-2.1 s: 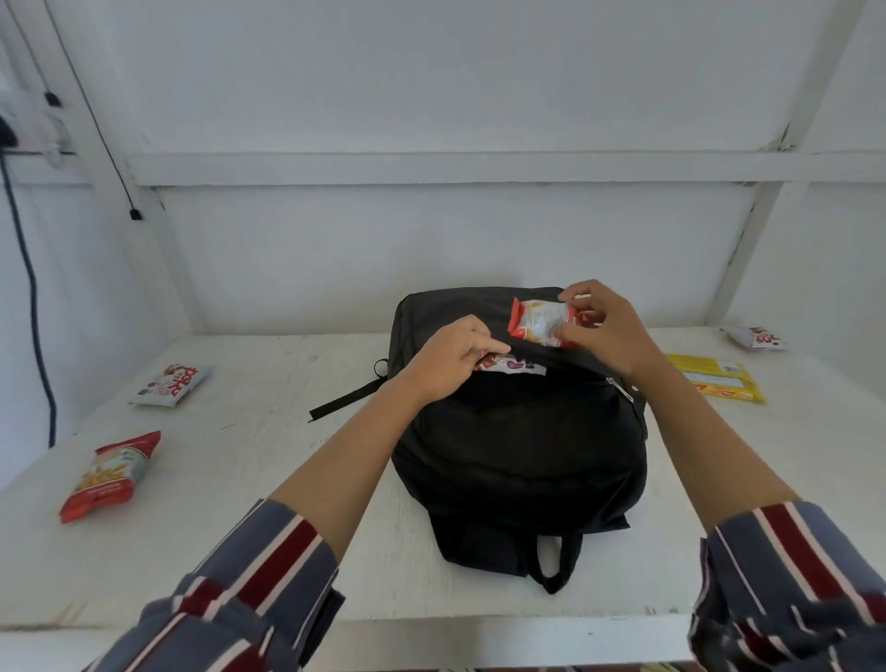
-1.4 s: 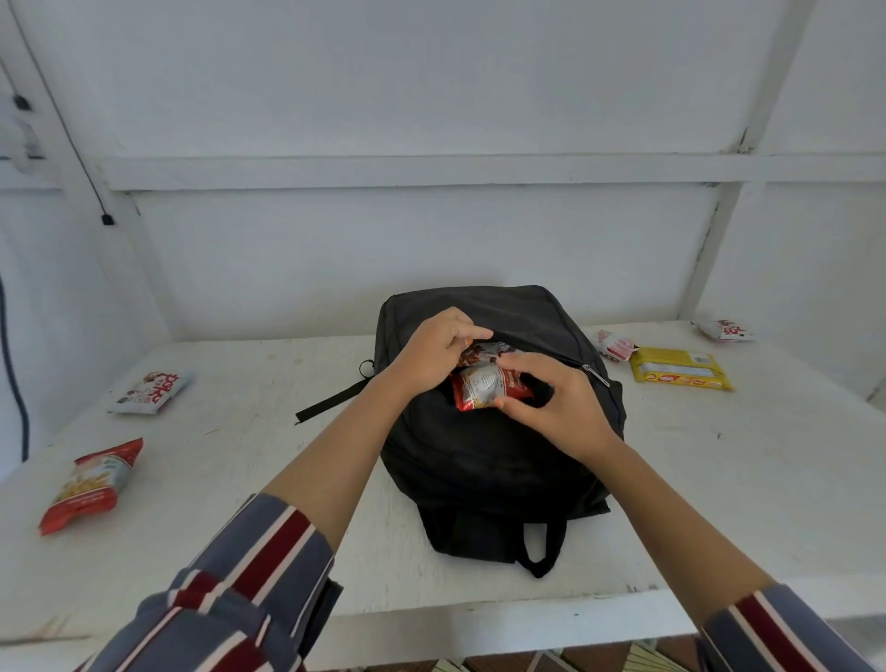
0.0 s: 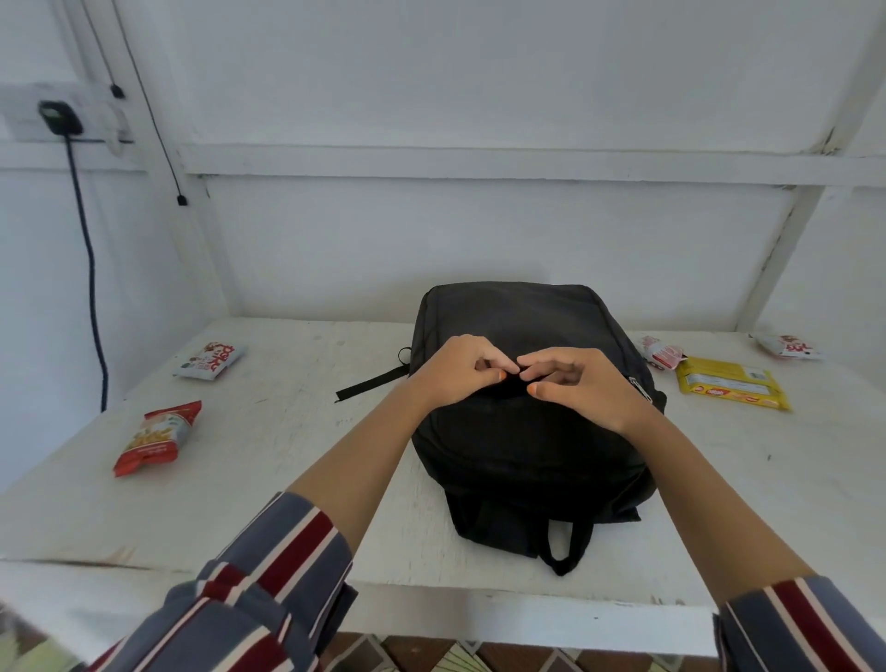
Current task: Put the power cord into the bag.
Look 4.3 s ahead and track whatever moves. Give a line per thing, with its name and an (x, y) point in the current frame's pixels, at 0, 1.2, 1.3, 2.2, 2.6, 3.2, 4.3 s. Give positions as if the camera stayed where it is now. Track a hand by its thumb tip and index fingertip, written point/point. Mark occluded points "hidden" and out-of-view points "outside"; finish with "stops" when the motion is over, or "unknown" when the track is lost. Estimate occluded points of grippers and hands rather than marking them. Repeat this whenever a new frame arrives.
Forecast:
red and silver snack packet: (158, 438) (142, 426) (141, 412) (173, 363) (291, 342) (528, 318) (491, 333)
white snack packet with red lettering: (210, 360) (170, 361) (181, 360) (247, 328) (374, 310) (592, 321) (567, 342)
left hand: (501, 371)/(519, 366) (190, 437)/(166, 385) (184, 427)/(167, 374) (210, 387)/(213, 334) (326, 367)/(336, 308) (532, 341)/(533, 284) (514, 354)/(507, 309)
right hand: (528, 388)/(514, 359) (183, 389)/(193, 354) (181, 382)/(199, 345) (242, 348)/(250, 323) (370, 334)/(376, 301) (581, 342)/(577, 307) (559, 360)/(558, 319)

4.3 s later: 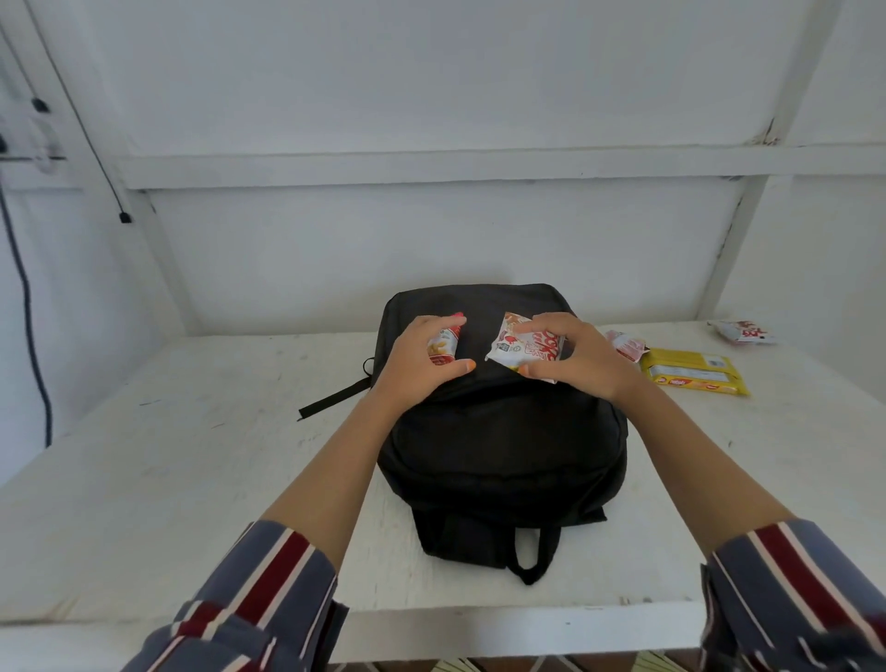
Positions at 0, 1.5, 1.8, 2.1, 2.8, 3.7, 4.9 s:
red and silver snack packet: (443, 342) (443, 317) (447, 314) (446, 310) (449, 309) (447, 334) (501, 400)
white snack packet with red lettering: (525, 345) (493, 380) (492, 367) (490, 371) (491, 347) (524, 356) (524, 356)
left hand: (474, 360)/(465, 314) (454, 342)/(485, 335) (455, 339)/(486, 333) (451, 336)/(482, 331) (452, 336)/(482, 331) (454, 341)/(456, 318) (493, 416)/(522, 376)
right hand: (519, 364)/(516, 322) (494, 389)/(486, 358) (478, 395)/(478, 379) (479, 382)/(476, 358) (484, 379)/(492, 359) (517, 360)/(505, 338) (520, 333)/(507, 324)

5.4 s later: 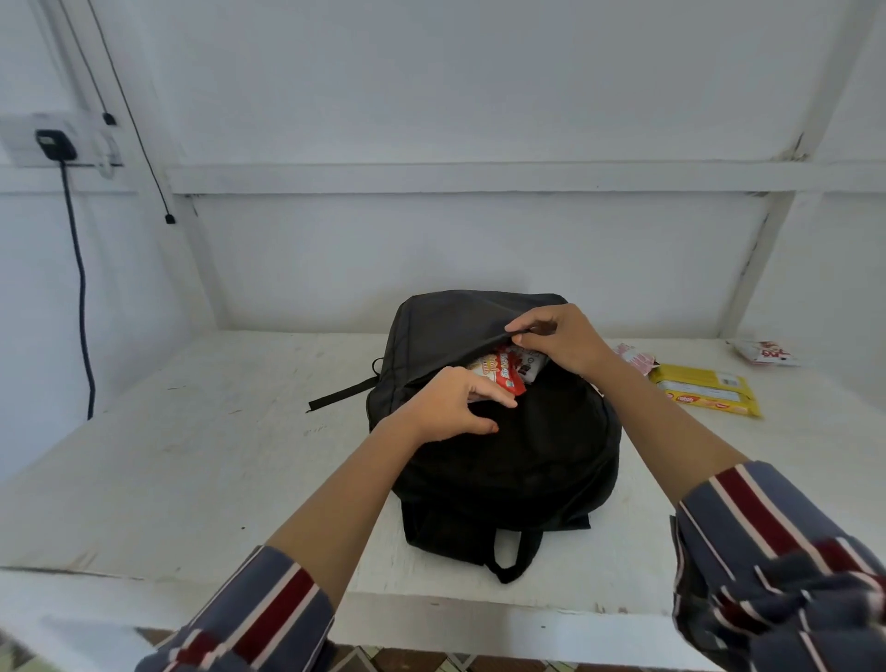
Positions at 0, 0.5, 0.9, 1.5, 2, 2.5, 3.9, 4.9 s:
red and silver snack packet: (496, 373) (491, 359) (492, 355) (495, 373) (495, 363) (498, 369) (478, 379) (478, 379)
white snack packet with red lettering: (764, 353) (764, 353) (764, 353) (764, 353) (764, 353) (764, 353) (764, 353) (746, 354)
black backpack: (494, 423) (494, 423) (494, 423) (491, 419) (490, 420) (492, 422) (479, 399) (479, 399)
left hand: (498, 424)/(515, 399) (493, 402)/(511, 367) (498, 392)/(514, 366) (493, 409)/(515, 385) (500, 402)/(513, 374) (502, 408)/(520, 387) (716, 362)/(715, 339) (661, 361)/(647, 352)
right hand: (518, 335)/(506, 326) (516, 330)/(503, 321) (515, 328)/(503, 319) (516, 358)/(505, 344) (519, 345)/(507, 341) (516, 352)/(505, 345) (771, 374)/(768, 346) (745, 359)/(747, 345)

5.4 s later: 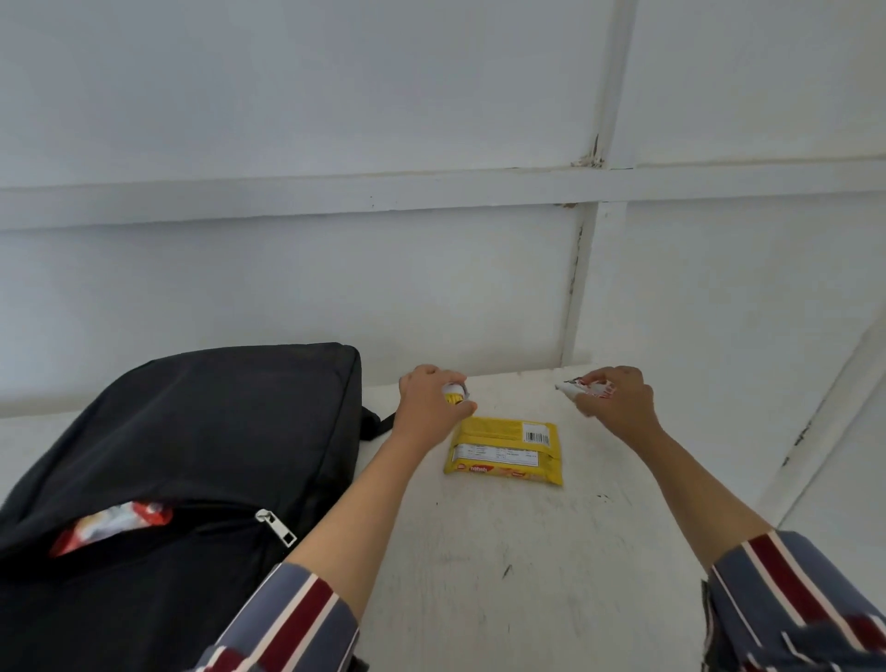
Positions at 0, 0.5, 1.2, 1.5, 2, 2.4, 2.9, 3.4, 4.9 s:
white snack packet with red lettering: (586, 389) (470, 443) (188, 445) (185, 448) (160, 480) (121, 536) (74, 613) (92, 579) (104, 518)
pink, white and yellow snack packet: (455, 394) (400, 412) (151, 423) (171, 410) (118, 429) (118, 428) (128, 423) (146, 422) (145, 408)
black backpack: (173, 506) (173, 506) (173, 506) (173, 506) (173, 506) (173, 506) (196, 559) stops
left hand: (474, 401)/(467, 381) (420, 433)/(415, 382) (143, 447)/(159, 401) (160, 441)/(165, 379) (106, 494)/(98, 457) (87, 544)/(95, 532) (87, 506)/(108, 518) (90, 483)/(116, 497) (94, 455)/(120, 467)
right hand: (560, 390)/(578, 390) (458, 465)/(453, 428) (195, 458)/(186, 409) (190, 462)/(184, 413) (172, 494)/(161, 435) (138, 548)/(128, 471) (106, 634)/(79, 562) (121, 595)/(118, 561) (91, 578)/(123, 514)

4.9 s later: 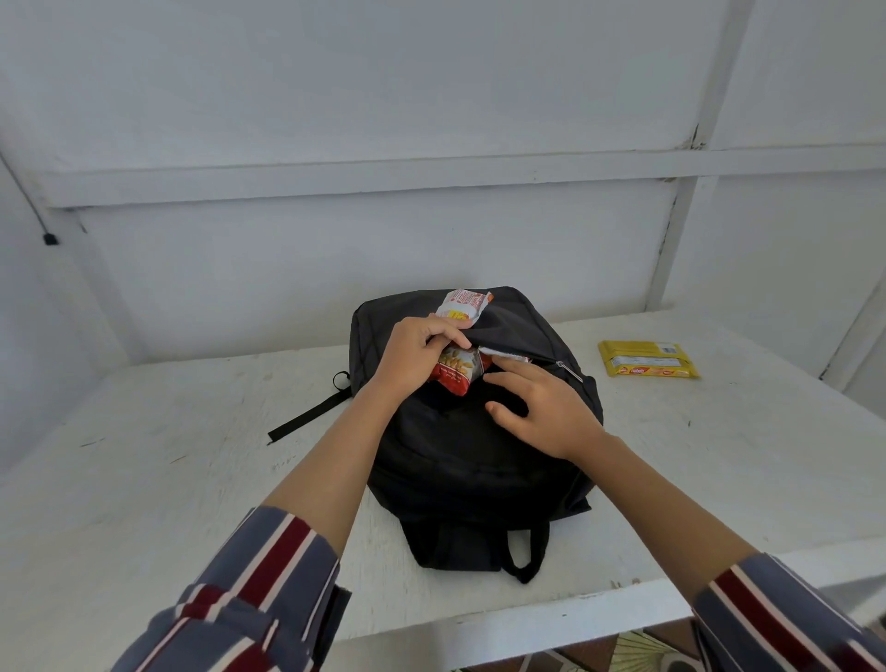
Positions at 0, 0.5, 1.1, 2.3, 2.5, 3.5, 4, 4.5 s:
white snack packet with red lettering: (504, 356) (512, 355) (523, 353) stops
pink, white and yellow snack packet: (462, 308) (464, 309) (470, 317) (524, 377) (507, 392) (461, 360) (444, 371) (444, 359)
left hand: (450, 333)/(466, 342) (449, 334)/(467, 337) (458, 358)/(467, 339) (446, 356)/(469, 350) (452, 361)/(470, 337) (449, 347)/(468, 318) stops
right hand: (487, 399)/(480, 368) (485, 379)/(480, 354) (467, 325)/(460, 292) (542, 389)/(525, 359) (521, 408)/(505, 372) (479, 357)/(484, 343) (462, 406)/(447, 367) (454, 364)/(449, 348)

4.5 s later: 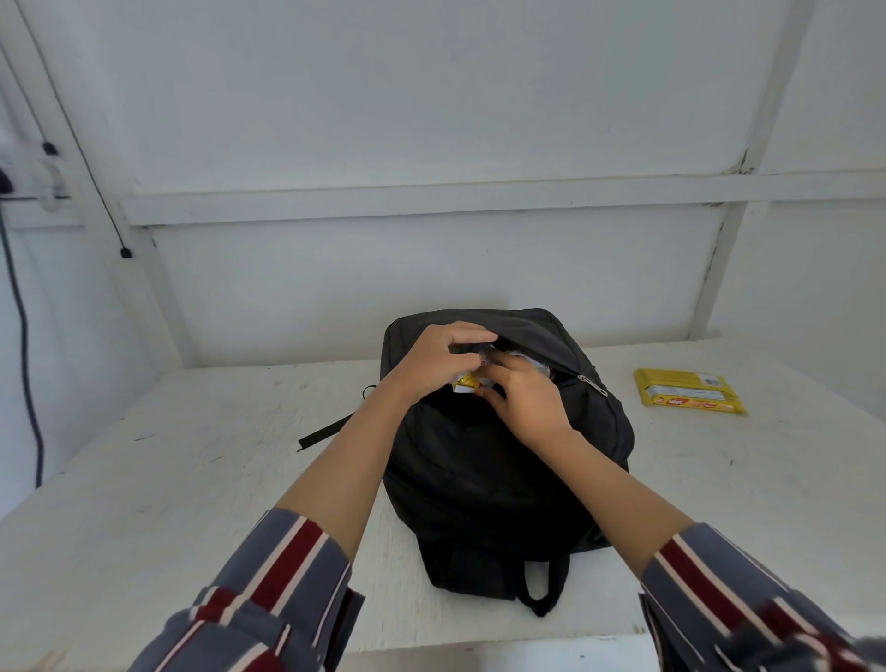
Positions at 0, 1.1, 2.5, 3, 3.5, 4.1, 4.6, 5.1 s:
pink, white and yellow snack packet: (469, 378) (482, 359) hidden hidden hidden hidden hidden hidden
flat yellow snack pack: (688, 391) (688, 391) (688, 391) (688, 391) (698, 387) (693, 391) (710, 373) (619, 399)
black backpack: (505, 448) (505, 449) (494, 443) (481, 427) stops
left hand: (473, 360)/(495, 336) (467, 361)/(493, 339) (529, 364)/(537, 362) (710, 387)/(704, 345) (688, 406)/(653, 359) (683, 412)/(653, 373) (696, 402)/(689, 366) (596, 444)/(556, 360)
right hand: (479, 384)/(474, 368) (467, 408)/(449, 383) (577, 402)/(563, 378) (728, 402)/(723, 368) (747, 419)/(738, 373) (719, 416)/(712, 380) (739, 406)/(730, 359) (657, 437)/(653, 371)

